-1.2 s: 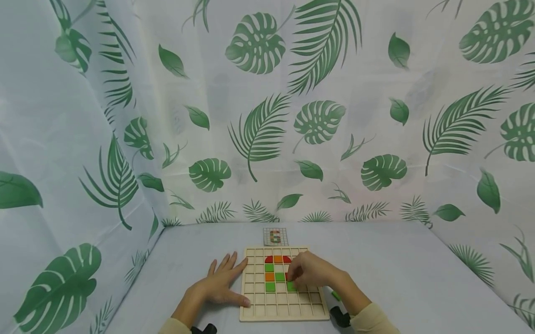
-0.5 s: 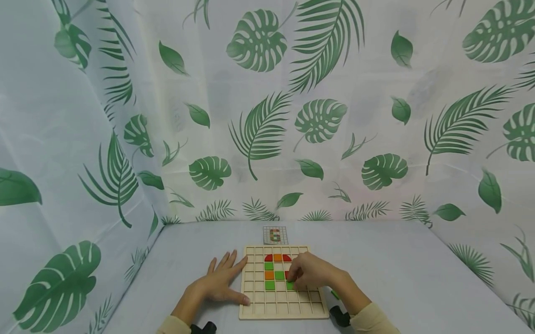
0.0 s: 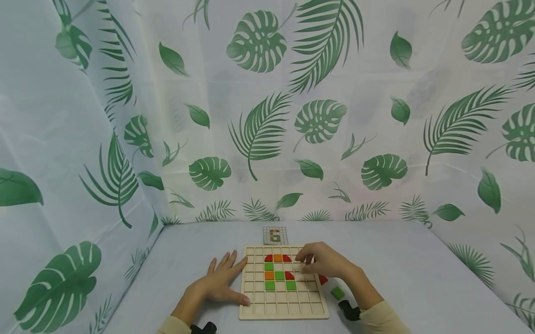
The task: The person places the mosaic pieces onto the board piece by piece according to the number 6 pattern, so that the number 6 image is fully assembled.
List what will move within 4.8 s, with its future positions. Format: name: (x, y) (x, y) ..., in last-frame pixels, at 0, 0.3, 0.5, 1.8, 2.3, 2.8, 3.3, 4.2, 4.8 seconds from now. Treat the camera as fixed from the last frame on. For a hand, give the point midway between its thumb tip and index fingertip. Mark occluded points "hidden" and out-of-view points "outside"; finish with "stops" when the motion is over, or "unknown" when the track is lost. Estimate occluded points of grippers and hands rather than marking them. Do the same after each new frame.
red quarter-circle mosaic tile: hidden (321, 271) (321, 271) (316, 253) (305, 255) (289, 261) (278, 269) (272, 287) (271, 295)
right hand: (307, 265) (317, 261) (320, 261) (322, 256) (309, 255) (296, 259) (285, 264) (279, 283) (277, 292)

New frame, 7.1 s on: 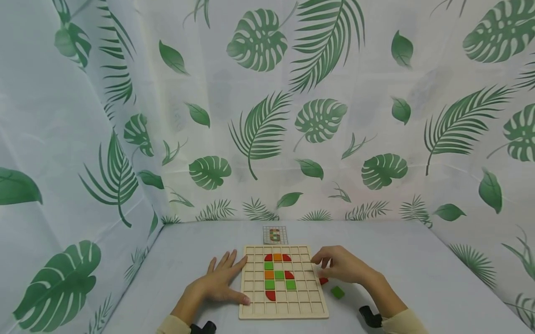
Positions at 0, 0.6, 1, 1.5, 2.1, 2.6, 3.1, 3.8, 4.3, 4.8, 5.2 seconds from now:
green square mosaic tile: (338, 292) (338, 292) (338, 292) (337, 292) (329, 279) (313, 268) (296, 267) (283, 280) (282, 290) (281, 295) (281, 296)
right hand: (322, 268) (334, 274) (341, 287) (345, 292) (337, 277) (320, 265) (303, 264) (289, 278) (289, 285) (289, 290) (289, 294)

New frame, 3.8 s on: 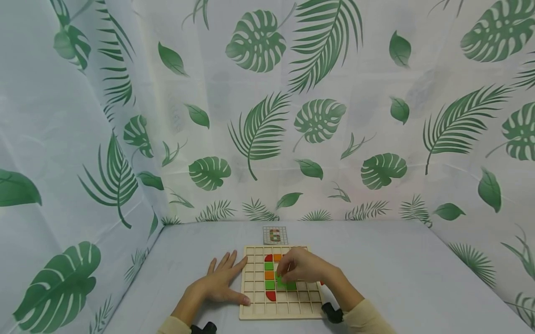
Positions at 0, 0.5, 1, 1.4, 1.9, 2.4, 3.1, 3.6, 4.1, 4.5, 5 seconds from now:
green square mosaic tile: (283, 280) (282, 290) (281, 295) stops
red quarter-circle mosaic tile: (322, 283) (322, 283) (322, 283) (322, 283) (322, 283) (322, 283) (322, 283) (323, 279) (324, 277) (322, 268) (313, 265)
right hand: (289, 278) (289, 285) (289, 290) (289, 294) (289, 295) (294, 275) (324, 270) (330, 277) (332, 279) (329, 270) (319, 267)

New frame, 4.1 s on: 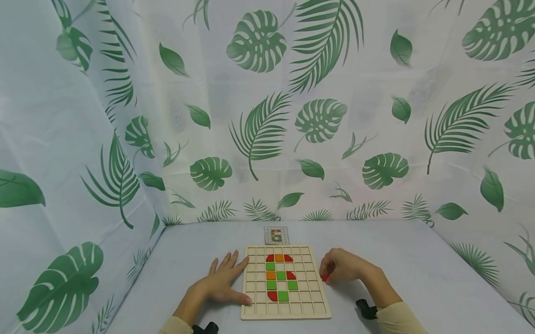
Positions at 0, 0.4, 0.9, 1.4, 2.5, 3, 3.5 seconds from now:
red quarter-circle mosaic tile: (325, 277) (323, 268) (314, 265) (303, 273) (293, 293) stops
right hand: (334, 279) (331, 270) (321, 267) (309, 274) (301, 294) (300, 294) (299, 281)

